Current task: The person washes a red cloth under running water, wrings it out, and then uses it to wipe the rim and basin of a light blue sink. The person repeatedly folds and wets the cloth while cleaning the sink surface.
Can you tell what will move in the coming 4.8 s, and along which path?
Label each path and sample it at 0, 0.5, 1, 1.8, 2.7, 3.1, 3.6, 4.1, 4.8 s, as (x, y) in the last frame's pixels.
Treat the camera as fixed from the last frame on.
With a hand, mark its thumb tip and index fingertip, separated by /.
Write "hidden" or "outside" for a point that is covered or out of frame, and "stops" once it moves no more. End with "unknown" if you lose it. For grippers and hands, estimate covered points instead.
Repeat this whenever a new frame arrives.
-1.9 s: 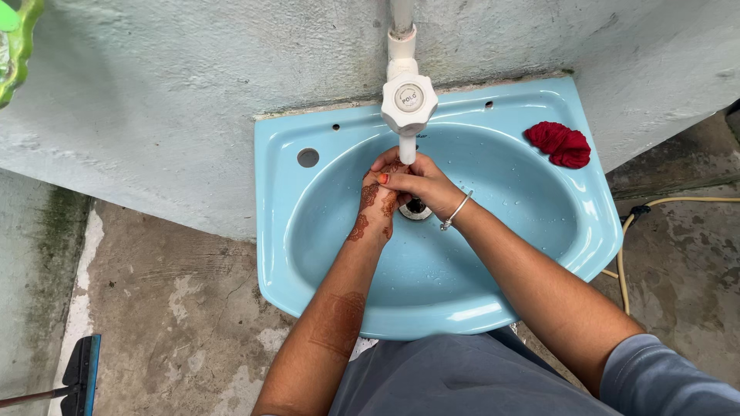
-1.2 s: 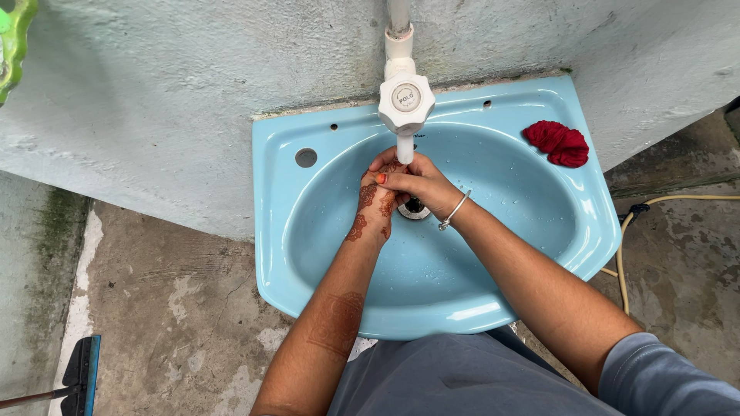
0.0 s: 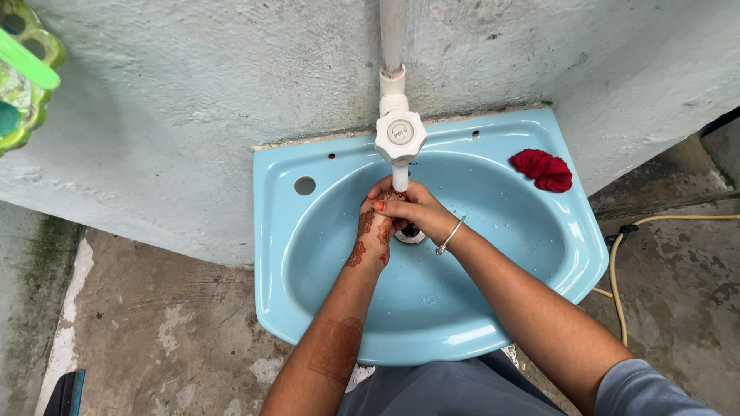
red cloth: (542, 170) (542, 170) (542, 170) (542, 170) (542, 170) (542, 170) (524, 180) (519, 209) (495, 192)
left hand: (395, 185)/(399, 191) (392, 187)/(399, 190) (358, 183)/(409, 167) (408, 211)/(408, 209) (450, 228)/(442, 228) (518, 207)/(518, 182) (512, 190)/(515, 176) (527, 214)/(531, 162) (515, 179)/(498, 180)
right hand: (378, 205)/(372, 197) (378, 206)/(372, 197) (417, 180)/(384, 174) (395, 191)/(384, 198) (445, 203)/(432, 201) (553, 205)/(538, 183) (573, 181)/(576, 167) (558, 190)/(557, 175) (542, 175)/(531, 150)

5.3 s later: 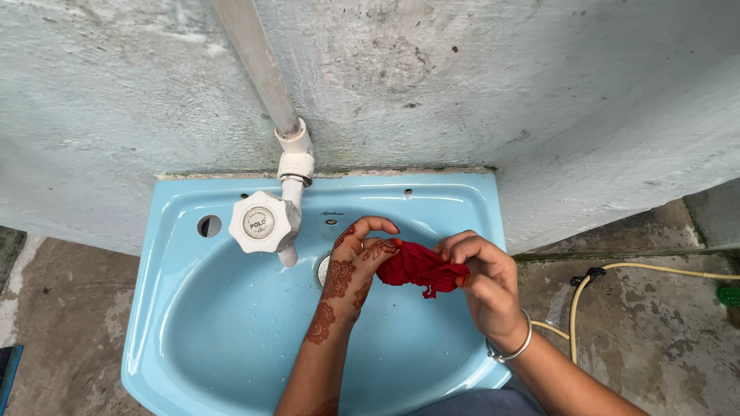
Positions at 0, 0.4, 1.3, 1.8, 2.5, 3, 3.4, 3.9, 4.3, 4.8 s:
red cloth: (421, 268) (418, 262) (418, 271) (440, 272) (438, 277) (441, 277) (463, 267) (462, 253) (435, 265) (407, 299)
left hand: (397, 244)/(397, 230) (384, 242)/(383, 222) (392, 246)/(404, 241) (428, 276)/(419, 259) (414, 257)/(420, 262) (413, 255)/(416, 253) (418, 256)/(408, 265) (398, 256)/(400, 259) (387, 256)/(397, 247) (409, 302)/(417, 278)
right hand: (469, 283)/(456, 267) (464, 284)/(455, 273) (460, 251)/(452, 246) (471, 242)/(462, 231) (461, 241)/(452, 237) (468, 236)/(460, 231) (507, 217)/(498, 215) (526, 205)/(517, 204) (483, 225)/(479, 213) (416, 296)/(401, 265)

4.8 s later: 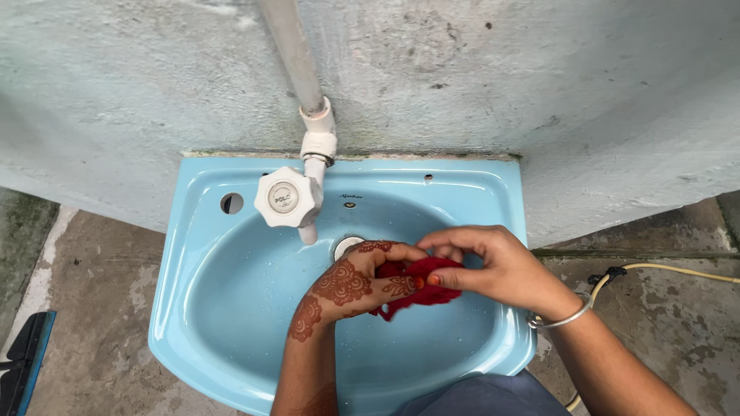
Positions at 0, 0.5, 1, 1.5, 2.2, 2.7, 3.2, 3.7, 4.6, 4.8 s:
red cloth: (423, 284) (375, 278) (312, 304) (313, 306) (274, 307) (272, 329) (300, 314) (311, 295) (301, 285) (298, 289)
left hand: (427, 284)/(436, 261) (314, 280)/(317, 267) (320, 292)/(327, 285) (292, 303)/(302, 289) (209, 249)/(212, 241) (260, 301)/(268, 284) (237, 293)/(233, 274) (210, 259)/(222, 257) (179, 239)/(200, 244) (162, 242)/(182, 254)
right hand: (434, 279)/(420, 249) (453, 254)/(447, 251) (315, 327)/(335, 267) (362, 281)/(353, 266) (438, 252)/(432, 244) (279, 325)/(281, 300) (363, 284)/(355, 285) (388, 287)/(385, 275) (437, 246)/(425, 247) (444, 247)/(433, 250)

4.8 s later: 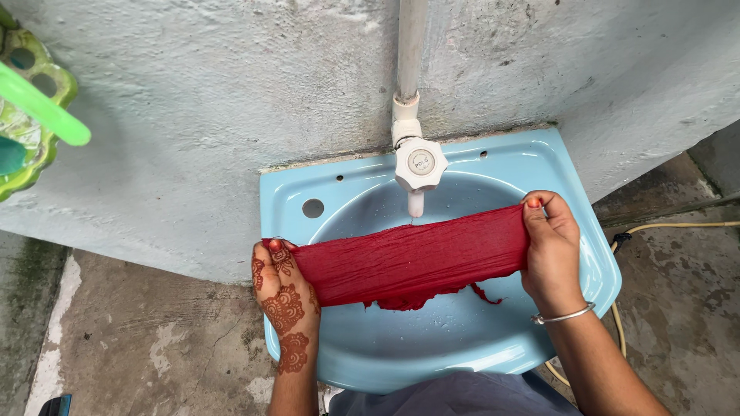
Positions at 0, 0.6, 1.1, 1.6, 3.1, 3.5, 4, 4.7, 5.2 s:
red cloth: (410, 261) (409, 253) (407, 254) (412, 255) (458, 268) (486, 255) (459, 278) (453, 284) (465, 239)
left hand: (276, 243)/(292, 253) (315, 273)/(293, 226) (311, 245)/(292, 218) (349, 262)/(303, 206) (431, 269)/(433, 251) (389, 261)/(399, 261) (443, 260)/(444, 249) (422, 251)/(416, 245) (378, 237)/(373, 249)
right hand: (532, 199)/(522, 204) (506, 232)/(504, 193) (510, 217)/(510, 201) (507, 221)/(506, 178) (473, 246)/(462, 243) (566, 187)/(549, 186) (448, 261)/(434, 253) (458, 289)/(453, 287) (546, 182)/(552, 174)

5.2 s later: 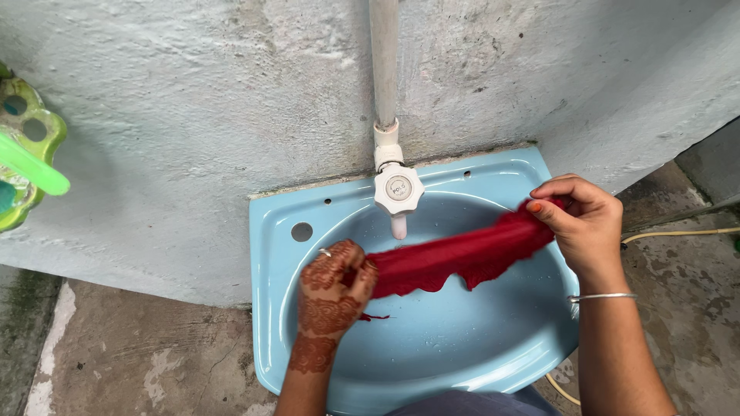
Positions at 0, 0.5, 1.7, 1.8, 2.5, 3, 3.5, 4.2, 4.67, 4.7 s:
red cloth: (452, 259) (437, 257) (402, 248) (402, 251) (395, 273) (397, 274) (397, 284) (384, 288) (395, 294) (396, 297)
left hand: (367, 259)/(362, 272) (348, 275)/(343, 257) (204, 298)/(200, 283) (190, 294)/(188, 282) (191, 287)/(185, 284) (152, 309)/(158, 300) (156, 301)/(163, 299) (139, 292)/(133, 290) (89, 311)/(94, 323) (90, 310)/(95, 323)
right hand: (529, 200)/(534, 193) (581, 177)/(583, 174) (600, 173)/(604, 172) (601, 171)/(604, 171) (617, 167)/(622, 166) (625, 182)/(640, 176) (618, 196)/(625, 188) (624, 202)/(633, 193) (647, 198)/(653, 190) (647, 199)/(653, 190)

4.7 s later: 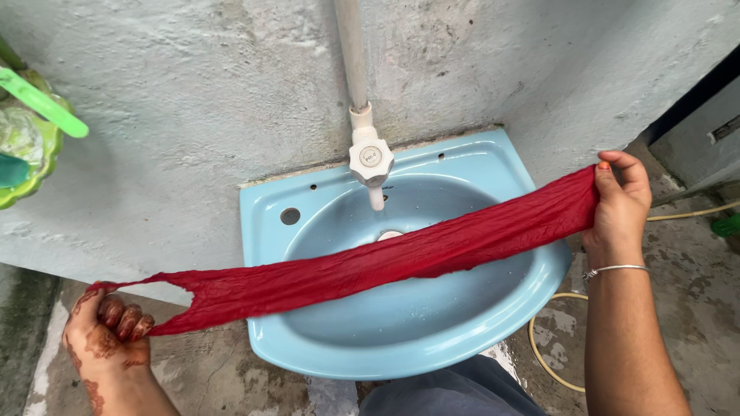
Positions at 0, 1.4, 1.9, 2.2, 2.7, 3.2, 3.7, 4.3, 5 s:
red cloth: (379, 261) (386, 251) (400, 273) (442, 267) (430, 252) (411, 258) (406, 249) (425, 237) (423, 249)
left hand: (96, 287)/(100, 299) (56, 265)/(96, 265) (330, 263)/(315, 235) (459, 254)/(453, 235) (385, 257)/(387, 250) (361, 253)/(355, 249) (348, 276)/(331, 271) (274, 282)/(274, 277) (335, 228)/(335, 234)
right hand: (602, 162)/(605, 153) (594, 161)/(592, 160) (512, 184)/(509, 179) (453, 221)/(451, 213) (586, 136)/(589, 132) (497, 190)/(499, 168) (448, 231)/(437, 229) (509, 201)/(501, 199) (515, 215)/(523, 207)

